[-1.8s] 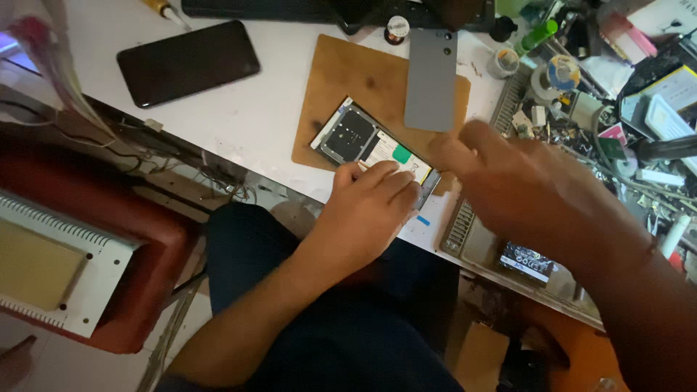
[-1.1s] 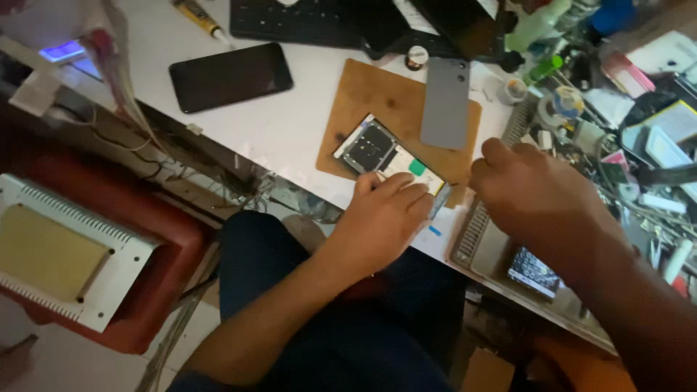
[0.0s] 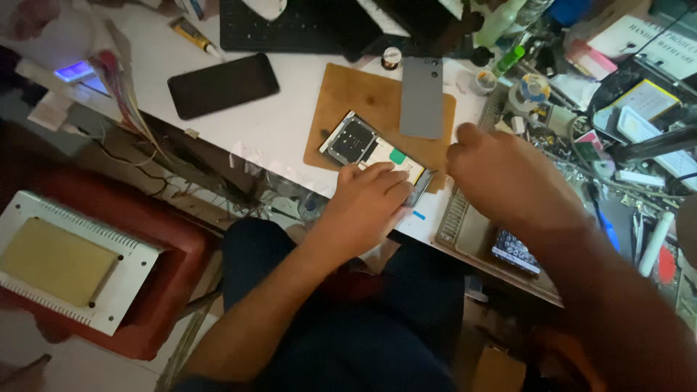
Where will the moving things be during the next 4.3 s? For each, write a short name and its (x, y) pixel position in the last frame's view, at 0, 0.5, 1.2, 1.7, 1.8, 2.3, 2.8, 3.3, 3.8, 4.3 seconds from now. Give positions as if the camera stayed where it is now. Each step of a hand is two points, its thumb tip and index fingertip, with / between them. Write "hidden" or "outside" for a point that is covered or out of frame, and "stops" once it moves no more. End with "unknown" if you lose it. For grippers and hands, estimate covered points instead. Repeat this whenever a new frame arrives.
thin precision screwdriver: (481, 200) (516, 234) (515, 233) (515, 231) (515, 231) (520, 228) (504, 217) (517, 233) hidden hidden
left hand: (408, 212)/(407, 192) (390, 210)/(420, 178) (392, 208)/(419, 176) (387, 209)/(413, 168) (386, 204)/(413, 170) (404, 205)/(412, 164) (452, 218)/(454, 203) (478, 212)/(473, 216) (469, 204)/(463, 212) (474, 209)/(473, 210)
right hand: (471, 167)/(472, 167) (524, 230)/(521, 239) (521, 233)/(517, 237) (522, 236)/(520, 233) (521, 237)/(518, 234) (529, 236)/(528, 227) (507, 218)/(505, 213) (524, 234)/(519, 230) (517, 216)/(515, 209) (519, 194)/(519, 186)

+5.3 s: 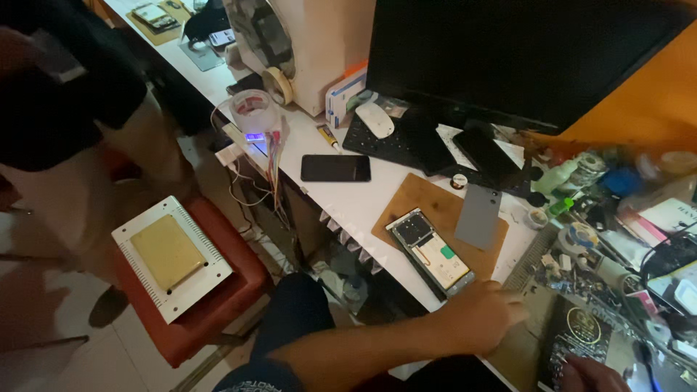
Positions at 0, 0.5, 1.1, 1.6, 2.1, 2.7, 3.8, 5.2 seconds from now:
thin precision screwdriver: hidden hidden hidden (538, 318) (491, 283) (478, 280) hidden hidden
left hand: (503, 323)/(508, 324) (527, 315)/(525, 311) (516, 314)/(515, 314) (504, 308)/(509, 296) (433, 279)/(439, 275) (432, 276)/(438, 273) (440, 276)/(442, 272) (423, 272)/(437, 273)
right hand: (570, 365)/(570, 354) (574, 367)/(569, 355) (567, 324)/(565, 317) (548, 328)/(545, 321) (485, 293)/(481, 284) (494, 287)/(484, 284) (487, 286)/(476, 285) (468, 289)/(476, 281)

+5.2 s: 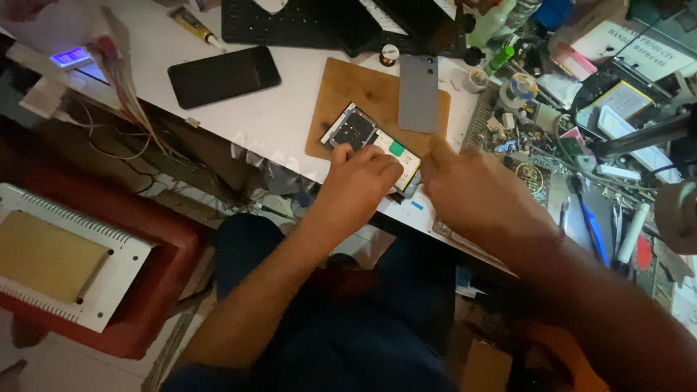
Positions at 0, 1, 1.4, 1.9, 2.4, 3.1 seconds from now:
opened smartphone with exposed battery: (372, 150) (379, 154) (370, 139) (359, 134) stops
thin precision screwdriver: hidden (533, 233) (509, 223) (508, 221) (489, 211) (476, 194)
left hand: (376, 182)/(392, 178) (373, 190)/(416, 160) (376, 177)/(404, 135) (471, 211)/(464, 191) (450, 207)/(444, 210) (431, 189)/(430, 191)
right hand: (430, 187)/(436, 174) (539, 241)/(540, 236) (514, 225)/(512, 220) (523, 218)/(513, 217) (503, 222)/(495, 215) (490, 192)/(481, 194)

